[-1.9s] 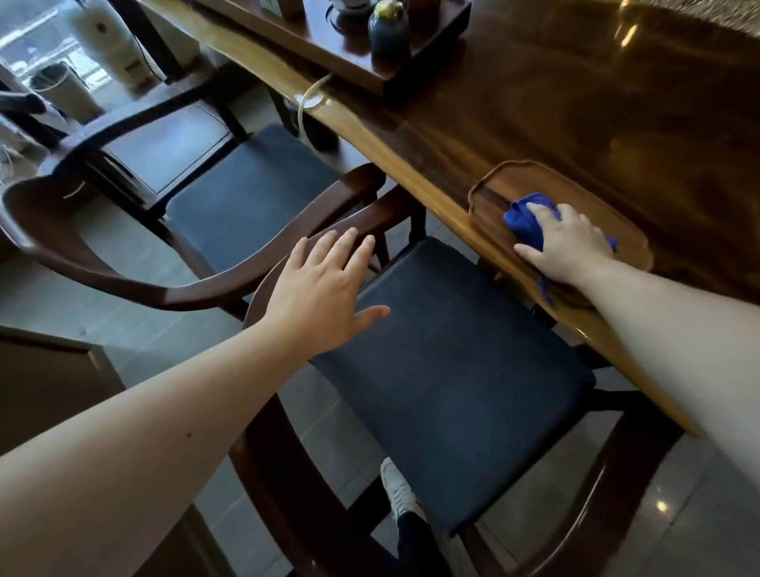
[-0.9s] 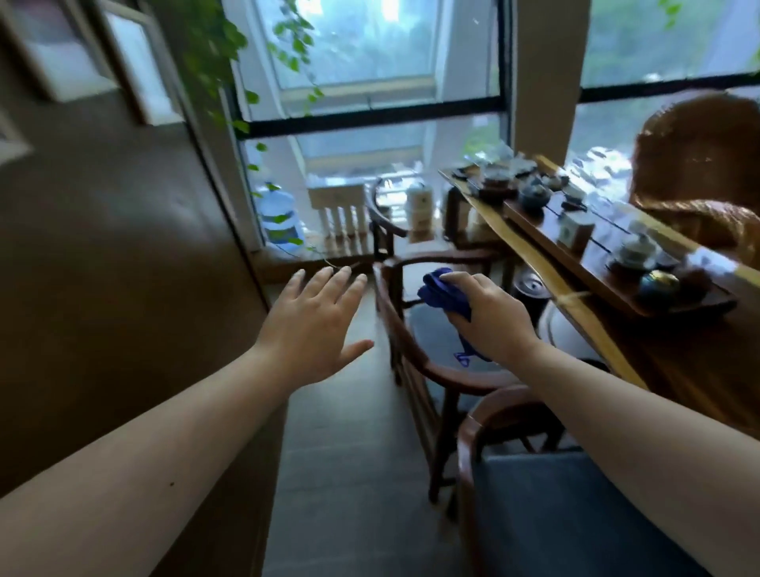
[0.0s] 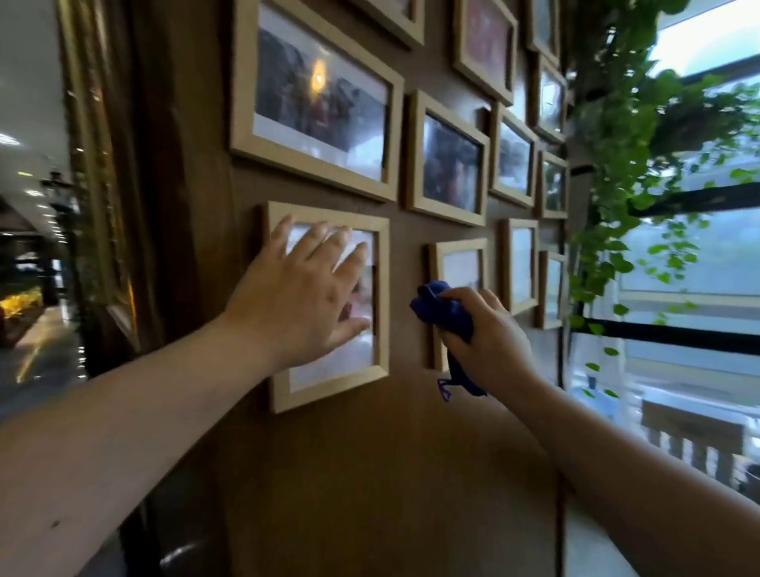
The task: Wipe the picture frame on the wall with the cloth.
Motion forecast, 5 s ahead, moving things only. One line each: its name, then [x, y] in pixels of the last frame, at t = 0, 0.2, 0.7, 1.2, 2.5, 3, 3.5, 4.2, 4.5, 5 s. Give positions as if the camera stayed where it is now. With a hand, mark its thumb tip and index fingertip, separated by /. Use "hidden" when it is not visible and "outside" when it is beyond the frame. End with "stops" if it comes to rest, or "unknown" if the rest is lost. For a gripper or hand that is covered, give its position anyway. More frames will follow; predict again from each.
blue cloth: [444, 313] [379, 269] [336, 252] [324, 269] [311, 348] [317, 374] [343, 246] [280, 37] [383, 103] [334, 99]
left hand: [373, 317]/[359, 239] [312, 295]/[291, 206] [298, 301]/[283, 201] [298, 297]/[284, 198] [299, 301]/[284, 198] [300, 301]/[282, 198] [304, 259]/[277, 181] [297, 159]/[241, 62] stops
right hand: [440, 327]/[443, 294] [375, 285]/[376, 250] [342, 284]/[339, 252] [332, 296]/[327, 262] [317, 380]/[307, 342] [317, 395]/[314, 365] [344, 279]/[342, 240] [285, 69]/[278, 17] [382, 120]/[385, 87] [342, 125]/[333, 84]

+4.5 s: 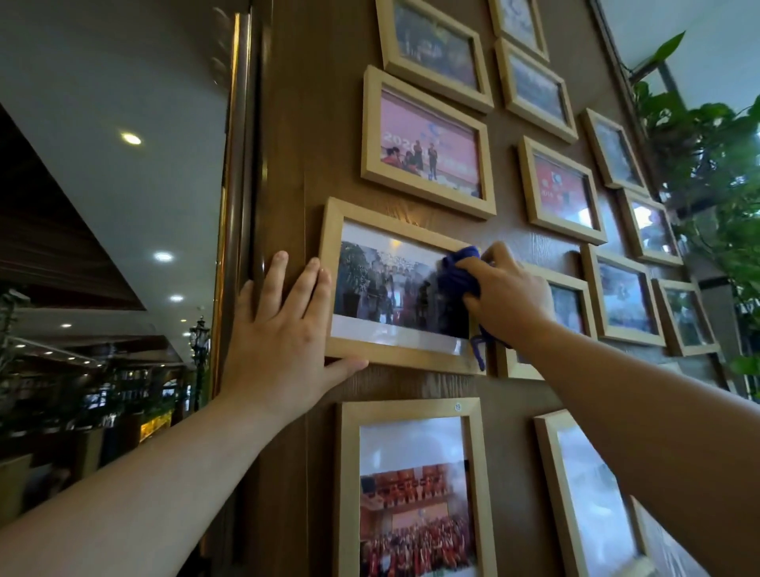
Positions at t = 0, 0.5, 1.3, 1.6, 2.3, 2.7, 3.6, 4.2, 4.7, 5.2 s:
blue cloth: [460, 280] [409, 287] [410, 328] [379, 341] [552, 335] [558, 315] [579, 307] [575, 325] [533, 350] [592, 364]
left hand: [371, 357]/[324, 273] [370, 357]/[323, 273] [371, 357]/[322, 271] [368, 355]/[320, 274] [475, 360]/[426, 279] [535, 360]/[507, 281] [542, 365]/[511, 287] [541, 365]/[510, 289] [542, 370]/[507, 291] [547, 369]/[506, 291]
right hand: [460, 292]/[460, 261] [418, 305]/[408, 270] [407, 347]/[399, 314] [370, 350]/[363, 324] [559, 352]/[547, 321] [559, 333]/[550, 299] [582, 318]/[578, 296] [578, 343]/[565, 314] [531, 358]/[516, 332] [592, 373]/[581, 355]

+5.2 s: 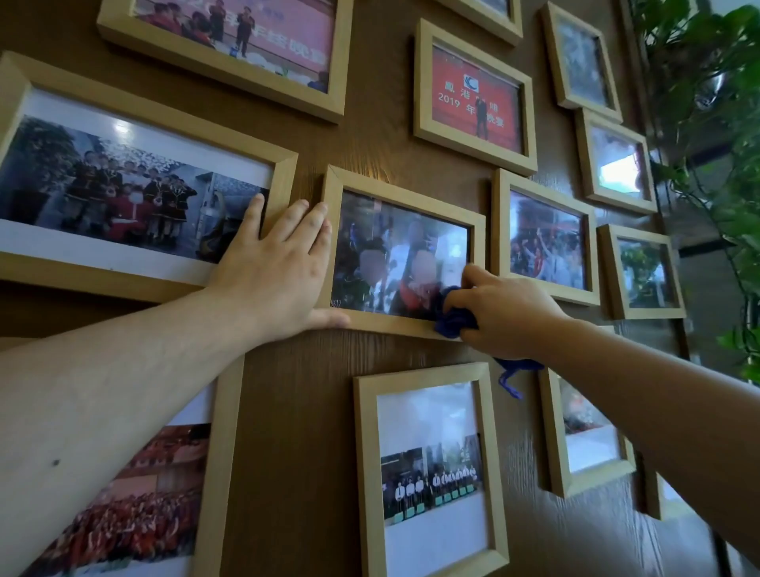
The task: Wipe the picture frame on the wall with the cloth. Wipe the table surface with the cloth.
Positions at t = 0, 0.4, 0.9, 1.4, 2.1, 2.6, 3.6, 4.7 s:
blue cloth: [455, 315] [474, 378] [413, 415] [460, 444] [415, 497] [455, 530] [508, 552] hidden
left hand: [359, 313]/[327, 211] [388, 416]/[387, 326] [378, 460]/[399, 366] [379, 468]/[400, 372] [385, 466]/[393, 370] [384, 474]/[392, 371] [393, 464]/[414, 374] unknown
right hand: [451, 326]/[446, 304] [477, 404]/[473, 370] [401, 446]/[415, 394] [448, 478]/[454, 422] [416, 547]/[406, 477] outside/[440, 521] outside/[488, 529] unknown

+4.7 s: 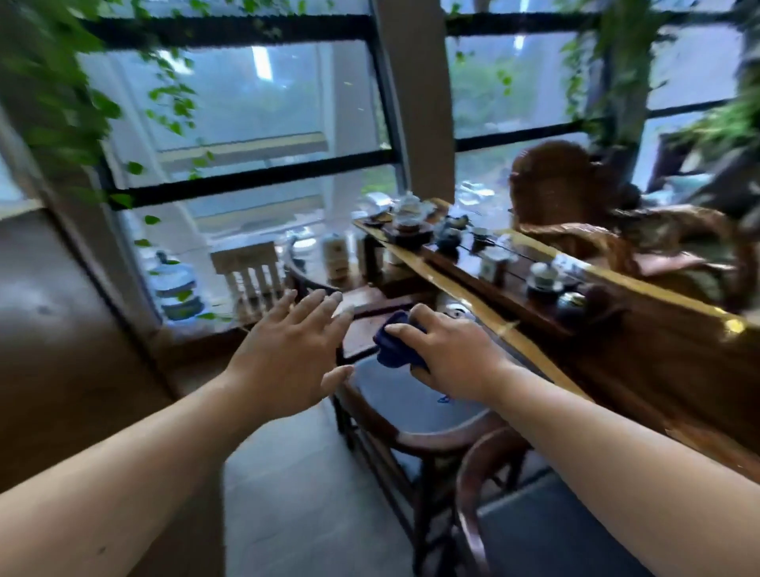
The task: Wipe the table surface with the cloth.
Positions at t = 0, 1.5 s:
blue cloth: [399, 343] [742, 482]
left hand: [350, 367]/[342, 313] [676, 465]/[673, 415]
right hand: [415, 371]/[396, 331] [709, 484]/[725, 452]

